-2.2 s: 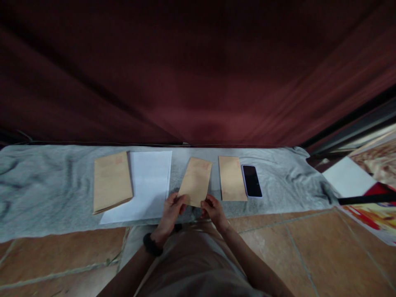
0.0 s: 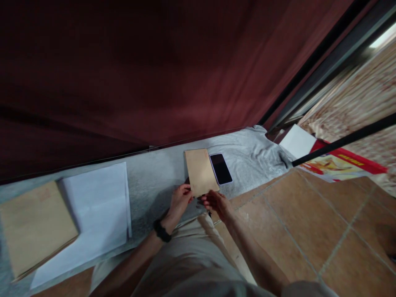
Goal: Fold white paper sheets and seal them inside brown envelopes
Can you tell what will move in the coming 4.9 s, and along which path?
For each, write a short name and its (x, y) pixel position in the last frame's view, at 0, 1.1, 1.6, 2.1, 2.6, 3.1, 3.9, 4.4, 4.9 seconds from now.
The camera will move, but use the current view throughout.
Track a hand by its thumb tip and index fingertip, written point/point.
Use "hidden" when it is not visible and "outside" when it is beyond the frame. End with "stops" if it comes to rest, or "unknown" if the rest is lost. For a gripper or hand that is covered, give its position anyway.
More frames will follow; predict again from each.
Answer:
left hand: (194, 192)/(194, 189) (195, 198)/(196, 190) (195, 199)/(199, 195) (195, 200)/(200, 196) (195, 201)/(199, 194) (138, 219)/(129, 207) (123, 246)/(116, 232) (111, 244)/(115, 241) (109, 244)/(104, 255)
right hand: (210, 190)/(205, 196) (220, 192)/(217, 192) (218, 191)/(217, 191) (218, 191)/(217, 191) (220, 192)/(220, 191) (178, 212)/(172, 209) (159, 221)/(151, 214) (159, 221)/(151, 213) (154, 215)/(147, 212)

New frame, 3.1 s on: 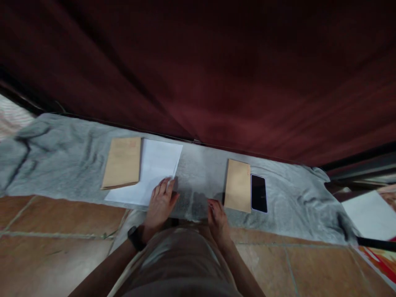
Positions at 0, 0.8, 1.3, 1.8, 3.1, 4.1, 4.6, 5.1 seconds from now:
white paper sheet: (152, 171) (152, 171) (152, 171) (152, 171) (197, 180) (197, 176) stops
left hand: (177, 194)/(175, 181) (157, 207)/(158, 194) (154, 200)/(156, 200) (154, 200)/(148, 205) (171, 198)/(174, 192) (183, 195)/(188, 187) (200, 181)/(203, 168) (197, 164)/(195, 154)
right hand: (210, 208)/(205, 202) (190, 205)/(186, 195) (190, 205)/(187, 195) (189, 198)/(184, 192) unknown

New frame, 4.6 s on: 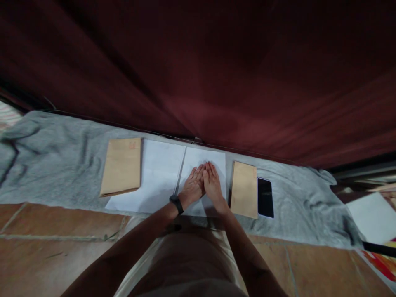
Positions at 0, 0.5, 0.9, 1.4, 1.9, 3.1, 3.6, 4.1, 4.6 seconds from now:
white paper sheet: (203, 180) (203, 180) (203, 180) (203, 180) (203, 180) (203, 180) (203, 180) (202, 190) (202, 193)
left hand: (205, 185)/(208, 171) (202, 167)/(199, 156) (206, 182)/(205, 169) (206, 209)/(208, 194) (195, 218)/(197, 202) (182, 218)/(192, 207) (183, 214)/(192, 208) (170, 218)/(185, 210) (176, 208)/(178, 208)
right hand: (205, 173)/(205, 165) (211, 165)/(215, 157) (212, 164)/(219, 156) (203, 169)/(204, 159) (205, 176)/(207, 164) (210, 226)/(210, 209) (209, 221)/(203, 208) (218, 226)/(210, 223) (219, 222)/(214, 215)

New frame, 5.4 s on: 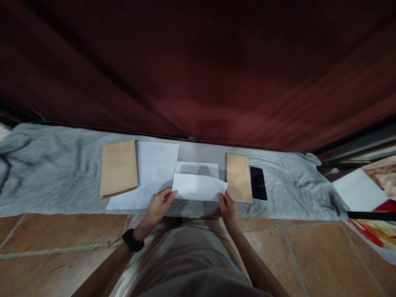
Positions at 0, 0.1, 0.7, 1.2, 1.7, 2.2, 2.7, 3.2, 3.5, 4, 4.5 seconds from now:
left hand: (176, 192)/(173, 200) (177, 189)/(174, 197) (177, 182)/(175, 186) (177, 179)/(175, 181) (177, 178)/(175, 178) (178, 178)/(175, 178) (177, 177)/(175, 178) (177, 177)/(175, 176) (190, 187)/(192, 175) (192, 187)/(195, 174) (193, 184)/(190, 171)
right hand: (219, 195)/(217, 198) (218, 193)/(217, 196) (216, 187)/(220, 178) (215, 184)/(219, 175) (214, 181)/(219, 173) (215, 180)/(219, 173) (207, 183)/(207, 173) (198, 188)/(199, 176) (199, 187)/(199, 176) (194, 178)/(194, 168) (205, 171)/(210, 161)

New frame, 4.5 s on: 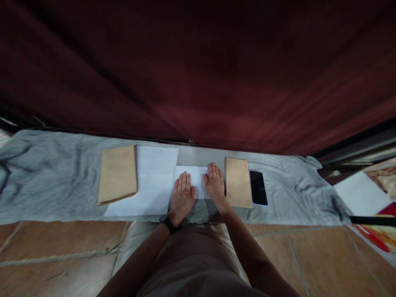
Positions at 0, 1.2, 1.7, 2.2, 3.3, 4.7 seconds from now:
white paper sheet: (197, 181) (197, 181) (197, 181) (197, 181) (197, 181) (203, 175)
left hand: (192, 189)/(189, 176) (193, 185)/(187, 173) (191, 186)/(189, 173) (197, 179)/(194, 168) (192, 197)/(188, 183) (190, 185)/(191, 181)
right hand: (205, 176)/(210, 166) (204, 185)/(210, 173) (197, 183)/(198, 172) (203, 180)/(205, 170) (205, 190)/(213, 179) (213, 183)/(212, 179)

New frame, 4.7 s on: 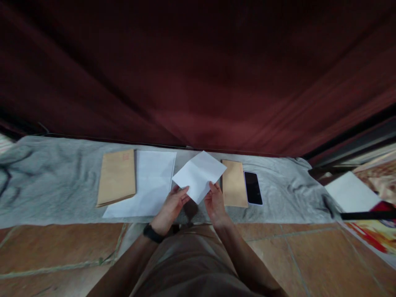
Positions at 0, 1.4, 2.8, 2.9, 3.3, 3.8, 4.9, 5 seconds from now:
left hand: (187, 186)/(188, 182) (192, 183)/(192, 172) (190, 184)/(193, 171) (192, 183)/(193, 171) (195, 182)/(193, 171) (195, 182)/(192, 170) (203, 184)/(201, 172) (203, 182)/(200, 171)
right hand: (209, 182)/(208, 179) (197, 202)/(195, 191) (193, 185)/(193, 174) (194, 183)/(195, 173) (202, 178)/(209, 168) (204, 184)/(212, 174) (204, 202)/(208, 189) (204, 202)/(209, 189)

